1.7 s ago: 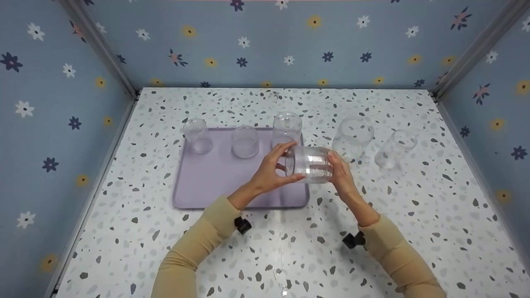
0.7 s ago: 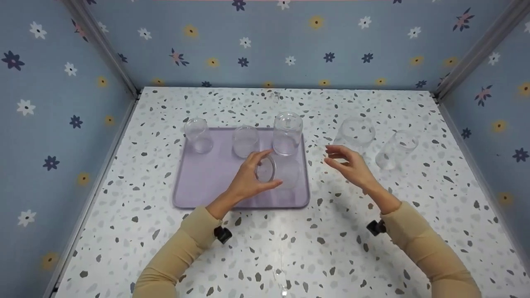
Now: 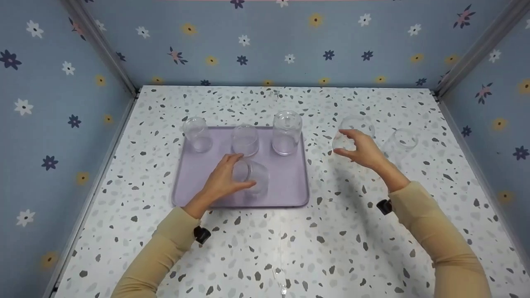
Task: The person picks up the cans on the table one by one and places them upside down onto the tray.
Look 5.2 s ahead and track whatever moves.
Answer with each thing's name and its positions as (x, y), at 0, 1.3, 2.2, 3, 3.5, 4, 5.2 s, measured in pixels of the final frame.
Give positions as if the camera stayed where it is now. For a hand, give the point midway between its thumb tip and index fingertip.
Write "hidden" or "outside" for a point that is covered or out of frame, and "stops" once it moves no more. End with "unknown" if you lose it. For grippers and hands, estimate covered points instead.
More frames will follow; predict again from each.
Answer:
medium clear plastic jar: (250, 176) (215, 178) (200, 178) (194, 176) stops
wide clear plastic jar: (353, 137) (353, 137) (351, 135) (351, 136) (351, 137) (351, 137) (335, 143)
left hand: (243, 165) (209, 164) (195, 163) (193, 161) (198, 157) (208, 151) (225, 139)
right hand: (331, 136) (340, 122) (341, 122) (341, 122) (341, 122) (341, 124) (332, 128)

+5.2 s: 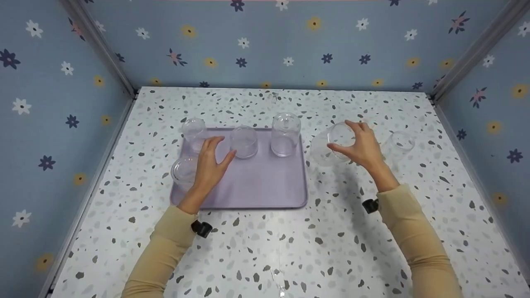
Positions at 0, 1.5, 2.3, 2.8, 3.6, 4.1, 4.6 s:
wide clear plastic jar: (334, 145) (297, 162) (291, 168) (290, 168) (276, 170) (264, 175) (251, 176)
left hand: (224, 140) (262, 150) (269, 160) (268, 162) (264, 160) (259, 162) (252, 162)
right hand: (331, 130) (312, 147) (304, 152) (303, 154) (312, 154) (325, 151) (343, 144)

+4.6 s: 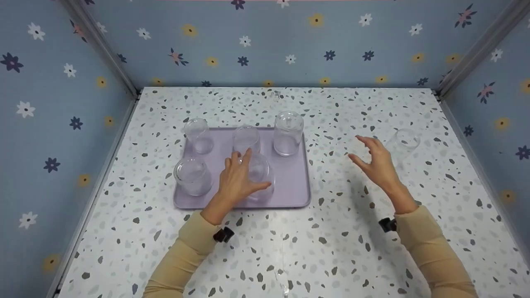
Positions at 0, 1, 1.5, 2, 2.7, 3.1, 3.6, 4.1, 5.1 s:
tall narrow clear plastic jar: (398, 148) (398, 148) (398, 148) (399, 149) (397, 148) (392, 150) (379, 145) (364, 148) (334, 153)
left hand: (255, 162) (251, 164) (250, 165) (250, 165) (250, 165) (250, 163) (249, 157) (252, 150) (262, 144)
right hand: (347, 143) (381, 128) (391, 129) (392, 130) (392, 132) (391, 134) (383, 132) (368, 135) (347, 142)

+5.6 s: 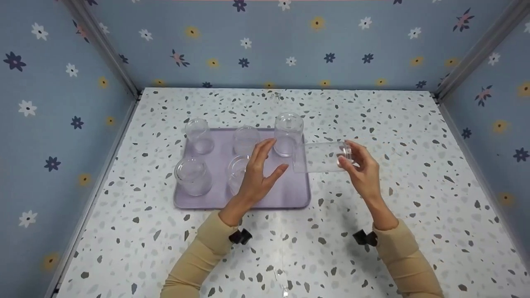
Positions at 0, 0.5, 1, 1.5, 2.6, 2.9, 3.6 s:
tall narrow clear plastic jar: (323, 157) (316, 160) (311, 162) (307, 162) (289, 162) (288, 165) (291, 169)
left hand: (276, 148) (287, 154) (287, 154) (287, 154) (292, 156) (294, 157) (298, 162)
right hand: (337, 147) (330, 150) (328, 153) (324, 152) (326, 154) (328, 154) (334, 149)

